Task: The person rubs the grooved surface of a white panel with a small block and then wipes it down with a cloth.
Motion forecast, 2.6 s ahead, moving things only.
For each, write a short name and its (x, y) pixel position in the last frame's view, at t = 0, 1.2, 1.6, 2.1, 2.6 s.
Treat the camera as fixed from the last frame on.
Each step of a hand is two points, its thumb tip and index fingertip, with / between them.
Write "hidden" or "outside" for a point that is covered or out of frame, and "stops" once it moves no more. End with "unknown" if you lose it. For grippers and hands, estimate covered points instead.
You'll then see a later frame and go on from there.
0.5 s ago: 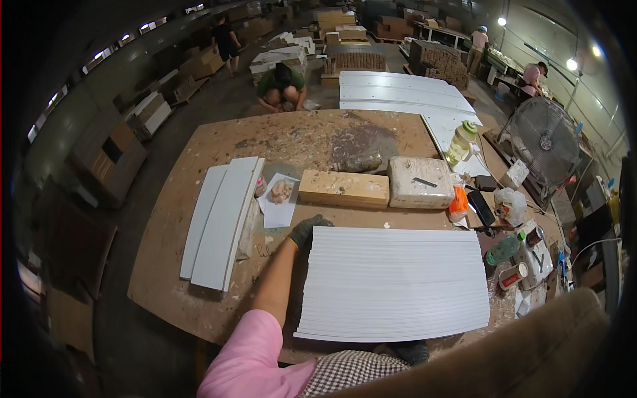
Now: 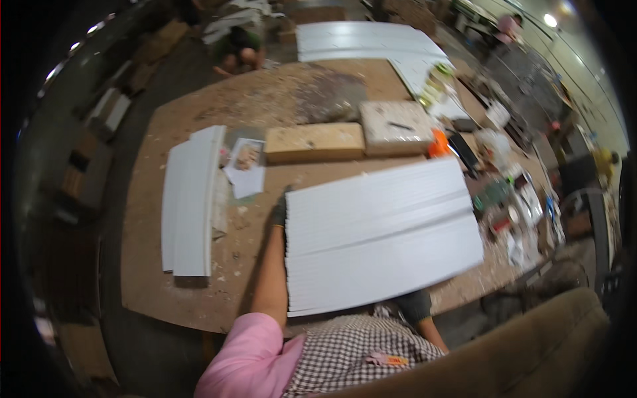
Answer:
white wiping cloth: hidden (380, 164) (475, 178) (293, 204) (433, 206)
left hand: (287, 183)/(301, 189) (288, 200)/(287, 190) (287, 205)/(286, 196) (276, 203)/(287, 194) (288, 202)/(292, 195)
right hand: (390, 295)/(401, 280) (390, 175)/(395, 174) (463, 169)/(461, 168) (301, 224)/(299, 206) (420, 218)/(430, 197)

